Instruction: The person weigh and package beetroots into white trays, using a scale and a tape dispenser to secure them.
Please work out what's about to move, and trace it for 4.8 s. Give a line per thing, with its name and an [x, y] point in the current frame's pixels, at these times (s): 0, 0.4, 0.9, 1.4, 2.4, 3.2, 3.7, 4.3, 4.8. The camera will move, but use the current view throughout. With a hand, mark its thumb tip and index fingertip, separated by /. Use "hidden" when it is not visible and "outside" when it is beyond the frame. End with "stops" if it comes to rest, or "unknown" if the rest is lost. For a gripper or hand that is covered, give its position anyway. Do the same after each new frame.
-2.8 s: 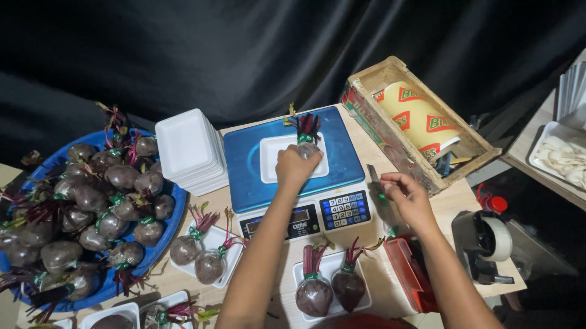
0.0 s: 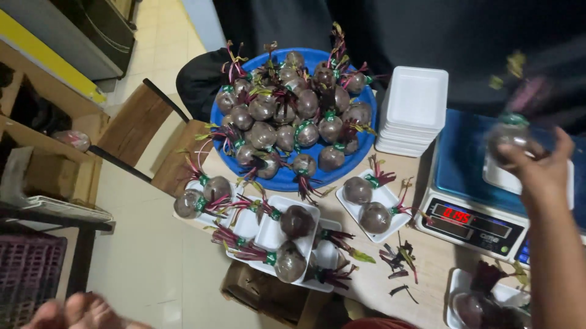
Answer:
wrapped beetroot with dark trimmed stems: [508, 143] [330, 152] [322, 165] stops
wrapped beetroot with dark stems and green leaves: [267, 165] [267, 165] [271, 164] [318, 146] [366, 153] [340, 154] [446, 171] [538, 174] [528, 173]
heart-shaped wrapped beetroot: [263, 135] [263, 135] [263, 135] [261, 137] [257, 142] [284, 131] [425, 130] [528, 158] [523, 161]
left hand: outside/[35, 321] [253, 169]/[241, 152] [265, 163]/[266, 157] [310, 114]/[307, 113] [258, 164]/[248, 139] [267, 128]/[294, 119] [424, 132]/[420, 119] [545, 171]/[500, 149] [533, 167]/[495, 152]
right hand: [500, 149]/[549, 127] [326, 167]/[343, 128] [325, 180]/[331, 146] [304, 167]/[324, 124] [357, 163]/[375, 137] [346, 158]/[349, 140] [457, 181]/[468, 162] [527, 175]/[564, 177] [530, 182]/[560, 173]

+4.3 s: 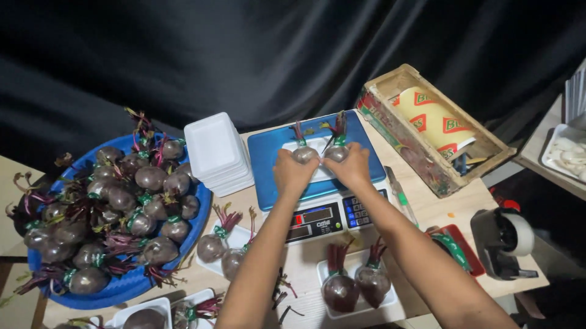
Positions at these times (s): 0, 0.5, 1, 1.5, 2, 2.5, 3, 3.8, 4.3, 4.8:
wrapped beetroot with red stems: [88, 280] [88, 280] [88, 280] [88, 280] [88, 280] [88, 280] [88, 280] [88, 280] [88, 270] [118, 280]
left hand: [320, 159]/[292, 155] [314, 159]/[290, 159] [242, 156]/[228, 153] [147, 211]/[150, 241] [181, 209]/[189, 225] [327, 191]/[317, 178] [290, 241]/[286, 232] [97, 245]/[68, 232] [110, 268]/[82, 266] [43, 237]/[47, 232]
right hand: [321, 163]/[347, 149] [325, 167]/[344, 147] [362, 156]/[389, 134] [393, 150]/[411, 131] [391, 153]/[406, 133] [372, 170]/[375, 152] [331, 173]/[331, 163] [316, 182]/[316, 172] [266, 194]/[264, 184] [271, 195]/[270, 185]

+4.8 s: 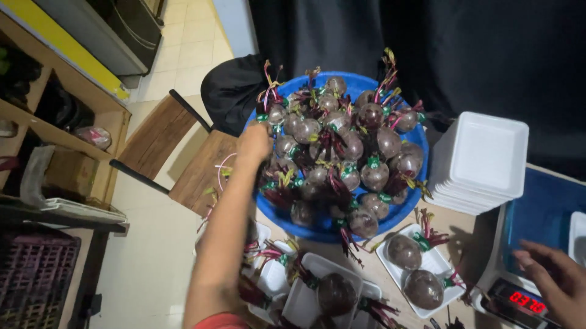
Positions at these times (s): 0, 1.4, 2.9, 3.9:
round wrapped beetroot with long stems: [260, 131] [322, 165] outside outside
left hand: [264, 133]/[265, 129] [340, 149]/[335, 154] outside outside
right hand: [527, 260]/[524, 244] outside outside outside

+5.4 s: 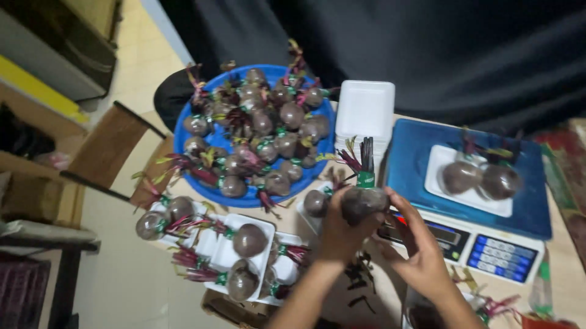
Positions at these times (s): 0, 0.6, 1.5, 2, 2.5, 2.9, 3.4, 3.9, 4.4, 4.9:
wrapped beetroot with dark stems and green leaves: [363, 206] [210, 129] [223, 122] stops
round wrapped beetroot with long stems: [500, 181] [500, 181] [500, 181] [500, 181] [500, 181] [500, 181] [500, 181] [496, 176] [547, 191] [562, 194]
wrapped beetroot with bright pink stems: [291, 114] [291, 114] [291, 114] [291, 114] [308, 109] [324, 125] [381, 153] [463, 186] [524, 197] [497, 184]
left hand: [379, 217]/[357, 189] [225, 128]/[207, 136] [248, 111]/[234, 103] [287, 112]/[278, 97] [305, 129]/[313, 103] [326, 141]/[312, 121] [376, 168]/[376, 146] [466, 216]/[458, 173] [512, 215]/[528, 181] [490, 205]/[513, 167]
right hand: [381, 244]/[393, 198] [388, 217]/[391, 198] [396, 204]/[396, 189] [399, 200]/[397, 187] [424, 220]/[422, 206] [415, 214]/[410, 200] [472, 227]/[474, 214] [478, 181]/[510, 173] [545, 194]/[556, 195] [563, 201]/[577, 197]

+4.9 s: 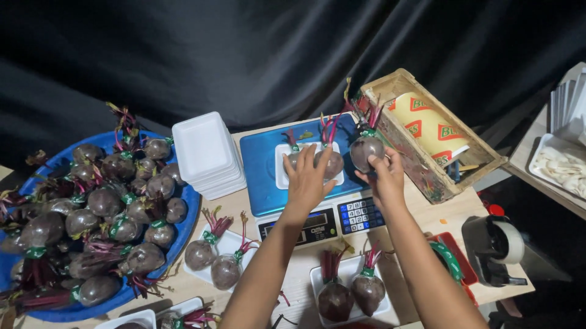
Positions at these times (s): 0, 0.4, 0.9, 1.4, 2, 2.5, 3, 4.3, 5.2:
round wrapped beetroot with long stems: [367, 153] [376, 155] [222, 275] [201, 305] [185, 295] outside [21, 236] [10, 250] [10, 250]
large round wrapped beetroot: [79, 175] [79, 175] [79, 175] [79, 175] [79, 175] [79, 175] [79, 175] [89, 168] [229, 202]
left hand: [334, 182]/[330, 147] [247, 191]/[226, 175] [245, 272]/[213, 249] [224, 306]/[196, 280] [205, 303]/[182, 270] [12, 232]/outside [43, 237]/[13, 229] [102, 176]/[83, 155] [140, 138]/[134, 121]
right hand: [371, 157]/[380, 148] [377, 164]/[391, 145] [241, 297]/[239, 260] [225, 314]/[220, 286] [233, 300]/[238, 265] [255, 286]/[254, 264] [288, 267]/[285, 251] [212, 231]/[205, 224] [228, 176]/[210, 183]

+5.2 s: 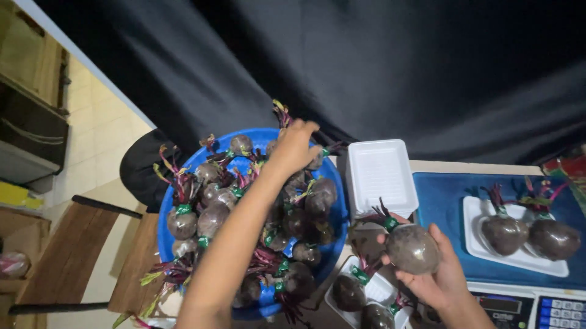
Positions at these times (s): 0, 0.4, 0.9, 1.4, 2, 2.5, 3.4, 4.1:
large round wrapped beetroot: [412, 249] [454, 270] [455, 292] [498, 320] [510, 314] [572, 298] [505, 224] [548, 234]
oblong wrapped beetroot: [321, 195] [321, 195] [323, 184] [324, 174] [376, 199] [456, 217] [478, 238] [492, 240]
left hand: [320, 148]/[317, 129] [313, 155]/[317, 152] [339, 210]/[330, 177] [334, 175]/[322, 157] [361, 193]/[372, 170] [430, 196]/[448, 189] [472, 216]/[448, 212] [480, 215]/[482, 214]
right hand: [431, 224]/[394, 221] [485, 254]/[445, 248] [485, 275]/[438, 267] [535, 309]/[476, 290] [540, 318]/[482, 284] [561, 296]/[563, 269] [493, 217]/[495, 209] [555, 215]/[536, 207]

